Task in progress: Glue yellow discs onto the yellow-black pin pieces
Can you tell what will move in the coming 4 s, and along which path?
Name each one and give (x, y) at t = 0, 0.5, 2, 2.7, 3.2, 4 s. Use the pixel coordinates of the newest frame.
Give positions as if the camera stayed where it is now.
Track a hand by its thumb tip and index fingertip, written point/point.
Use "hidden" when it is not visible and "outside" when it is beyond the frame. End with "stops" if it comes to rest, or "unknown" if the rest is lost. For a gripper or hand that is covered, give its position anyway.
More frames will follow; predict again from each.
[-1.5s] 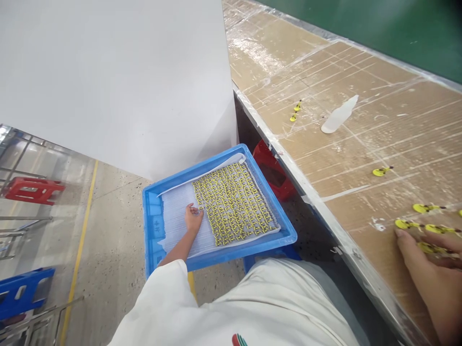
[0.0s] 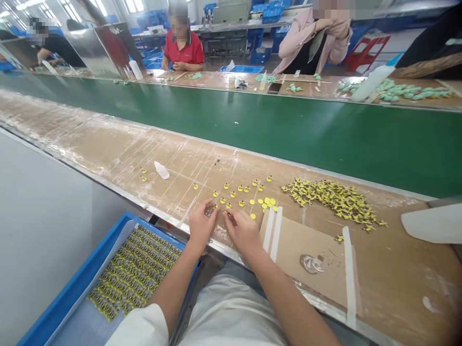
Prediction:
yellow-black pin with disc: (214, 206) (201, 209) (119, 326) hidden hidden hidden
yellow-black pin with disc: (226, 212) (225, 233) hidden hidden (209, 254) (151, 314)
left hand: (217, 209)/(214, 202) (209, 210)/(200, 205) (114, 325)/(110, 323) unknown
right hand: (228, 216)/(225, 213) (232, 235)/(229, 233) unknown

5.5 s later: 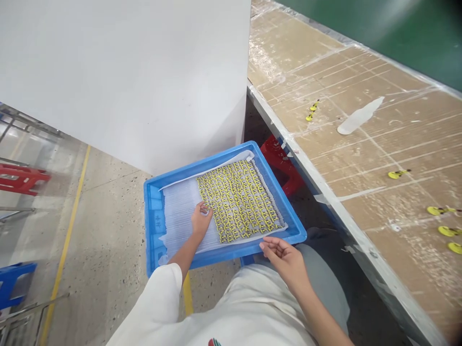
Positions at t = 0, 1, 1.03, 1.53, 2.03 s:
left hand: (211, 209)/(204, 202) (210, 207)/(205, 202) (210, 208)/(205, 202) (255, 210)/(252, 200) (428, 221)/outside
right hand: (261, 245)/(262, 240) (286, 243)/(286, 238) (298, 244)/(298, 239) outside outside

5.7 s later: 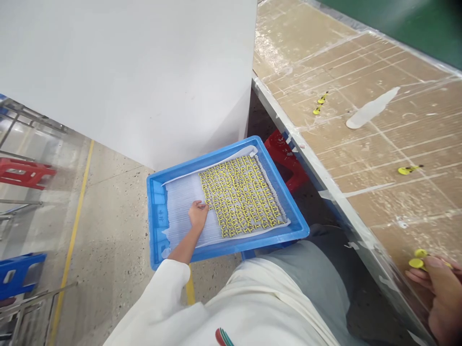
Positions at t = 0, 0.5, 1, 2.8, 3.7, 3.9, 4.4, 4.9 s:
yellow-black pin with disc: hidden hidden hidden (224, 223) (219, 221) (211, 214) (210, 215) hidden
left hand: (205, 202)/(201, 200) (206, 205)/(202, 203) (210, 211)/(206, 205) unknown

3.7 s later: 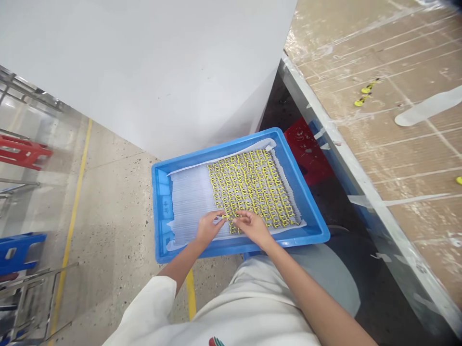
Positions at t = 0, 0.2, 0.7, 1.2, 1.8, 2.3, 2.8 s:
yellow-black pin with disc: (230, 218) (220, 209) (218, 209) hidden hidden hidden hidden
right hand: (235, 221)/(236, 215) (249, 226)/(247, 221) (250, 228)/(246, 223) (250, 228)/(246, 223) (304, 245)/(297, 235) outside outside

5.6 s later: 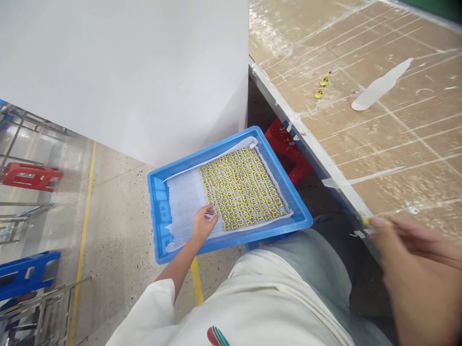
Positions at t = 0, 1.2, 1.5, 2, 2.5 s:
yellow-black pin with disc: (367, 222) (212, 214) (216, 214) hidden hidden
left hand: (219, 215)/(215, 206) (215, 218)/(213, 212) (215, 220)/(215, 214) (216, 216)/(216, 212) (226, 213)/(225, 204)
right hand: (348, 218)/(357, 214) (249, 234)/(251, 232) (249, 235)/(251, 233) (263, 233)/(262, 232) outside

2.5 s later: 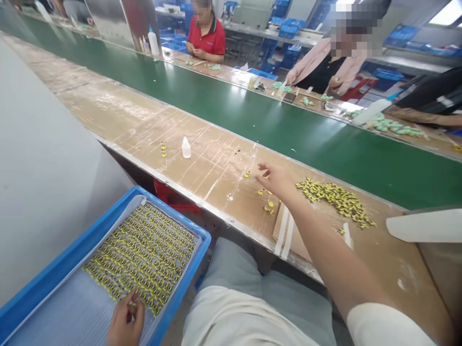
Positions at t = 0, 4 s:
left hand: (142, 299)/(137, 288) (126, 317)/(123, 316)

